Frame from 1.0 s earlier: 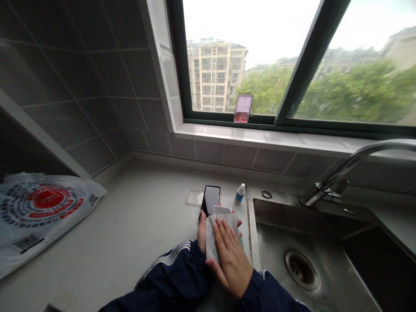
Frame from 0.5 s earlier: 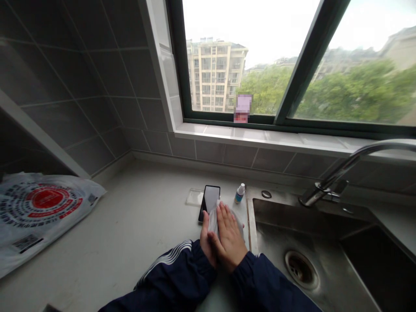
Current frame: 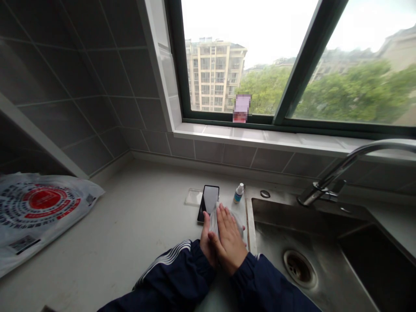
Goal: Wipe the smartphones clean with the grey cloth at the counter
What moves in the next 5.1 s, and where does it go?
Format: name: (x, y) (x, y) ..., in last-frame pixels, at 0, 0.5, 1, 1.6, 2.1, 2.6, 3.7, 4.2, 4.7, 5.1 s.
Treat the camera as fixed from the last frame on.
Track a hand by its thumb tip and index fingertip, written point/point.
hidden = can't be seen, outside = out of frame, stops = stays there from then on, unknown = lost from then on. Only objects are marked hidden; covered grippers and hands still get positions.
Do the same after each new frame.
grey cleaning cloth: (225, 226) (223, 239) (224, 234) (227, 230) (228, 245) (226, 229) (227, 244) (225, 229) (227, 242) (226, 239)
left hand: (207, 213)/(227, 207) (204, 208)/(231, 209) (207, 213)/(233, 215) (209, 216)/(228, 210) (205, 211)/(219, 206) (207, 215)/(226, 208) (206, 211)/(222, 207) (207, 214)/(226, 210) stops
right hand: (209, 232)/(217, 209) (203, 261)/(212, 227) (205, 254)/(214, 223) (208, 239)/(216, 214) (206, 277)/(216, 240) (207, 232)/(215, 211) (206, 269)/(215, 236) (208, 232)/(216, 211) (206, 268)/(217, 236) (205, 267)/(215, 233)

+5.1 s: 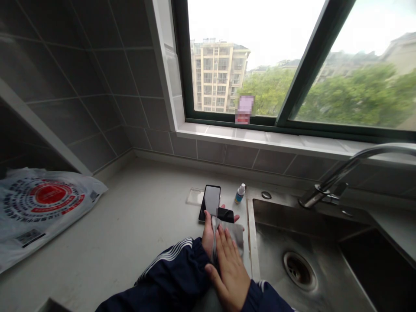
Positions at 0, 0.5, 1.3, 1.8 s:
grey cleaning cloth: (228, 238) (224, 222) (229, 226) (231, 243)
right hand: (206, 265)/(216, 232) (209, 229)/(217, 209) (213, 230)/(224, 211) (207, 270)/(220, 236)

